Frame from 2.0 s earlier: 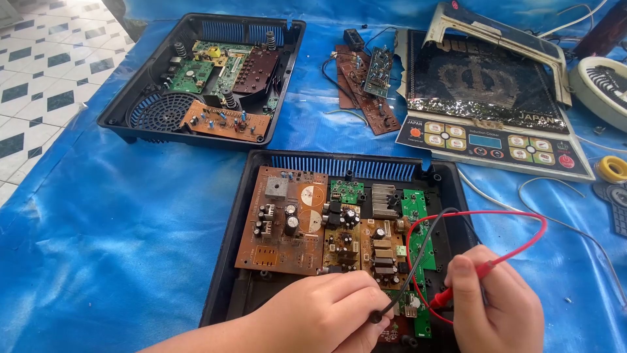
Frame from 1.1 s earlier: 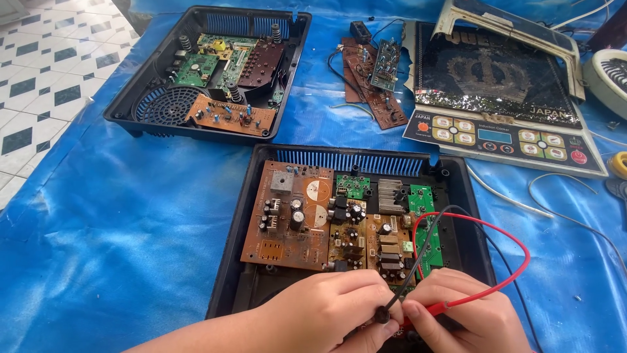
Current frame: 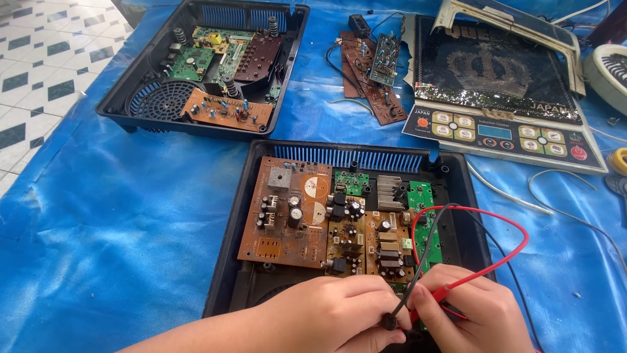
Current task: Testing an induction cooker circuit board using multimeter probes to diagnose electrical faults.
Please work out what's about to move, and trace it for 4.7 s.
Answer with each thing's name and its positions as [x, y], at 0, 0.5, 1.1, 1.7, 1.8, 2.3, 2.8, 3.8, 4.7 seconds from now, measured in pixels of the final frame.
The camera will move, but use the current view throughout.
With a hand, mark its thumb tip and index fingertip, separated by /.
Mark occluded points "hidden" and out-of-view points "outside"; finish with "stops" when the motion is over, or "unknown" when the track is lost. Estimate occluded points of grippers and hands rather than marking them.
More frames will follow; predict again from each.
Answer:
red multimeter probe: [427, 303] [428, 300] [428, 301] [428, 302] [427, 303] [428, 302] [427, 301] [413, 310] [419, 306]
black multimeter probe: [389, 322] [392, 327] [393, 328] [393, 328] [394, 334] [391, 326] [385, 313] [374, 290] [384, 297]
left hand: [400, 333]/[399, 323] [403, 342]/[402, 328] [403, 347]/[398, 329] [404, 345]/[397, 322] [404, 346]/[404, 327] [402, 337]/[397, 319] [400, 322]/[400, 317] [386, 301]/[386, 298] [394, 312]/[375, 303]
right hand: [414, 285]/[414, 313] [414, 285]/[418, 306] [413, 284]/[415, 309] [413, 285]/[414, 308] [413, 286]/[421, 308] [413, 285]/[414, 309] [413, 284]/[413, 306] [402, 302]/[401, 307] [402, 296]/[404, 308]

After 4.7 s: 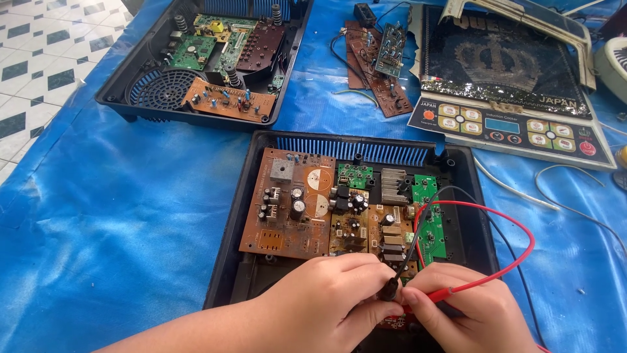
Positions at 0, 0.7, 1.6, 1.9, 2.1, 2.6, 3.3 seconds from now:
red multimeter probe: [423, 301] [423, 302] [420, 309] [414, 310] stops
black multimeter probe: [389, 291] [390, 286] [377, 270] [377, 269] [376, 266] [382, 277] [380, 275]
left hand: [399, 307]/[379, 298] [397, 305]/[391, 287] [390, 287]/[384, 286] [389, 286]/[383, 287] [388, 284]/[379, 285] [392, 293]/[383, 278] [394, 292]/[377, 289]

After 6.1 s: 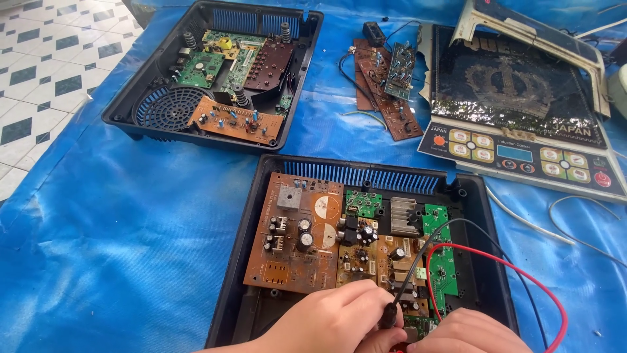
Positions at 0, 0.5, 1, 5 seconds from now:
red multimeter probe: [416, 350] outside outside outside
left hand: [401, 327]/[389, 322] [403, 329]/[392, 307] [401, 332]/[395, 306] [395, 336]/[394, 317]
right hand: [478, 346]/[494, 349] [475, 331]/outside [427, 320]/[442, 352] [403, 343]/outside

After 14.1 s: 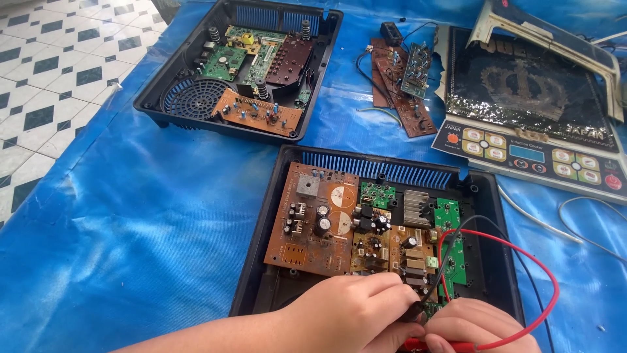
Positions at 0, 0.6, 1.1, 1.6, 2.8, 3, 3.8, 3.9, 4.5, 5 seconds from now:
red multimeter probe: [438, 345] [439, 346] [439, 346] [439, 347] [451, 324] [448, 326] [451, 334] [449, 334] [443, 334] [442, 335]
left hand: [416, 325]/[415, 299] [415, 326]/[410, 303] [415, 326]/[410, 307] [415, 326]/[409, 309] [408, 314]/[414, 297] [409, 317]/[415, 302] stops
right hand: [418, 328]/[424, 343] [419, 332]/[428, 343] [421, 333]/[427, 344] [421, 333]/[427, 342] [448, 311]/[434, 320] [441, 319]/[428, 323] [439, 329]/[420, 326] [437, 331]/[422, 325] [430, 329]/[424, 327] [425, 329]/[423, 326]

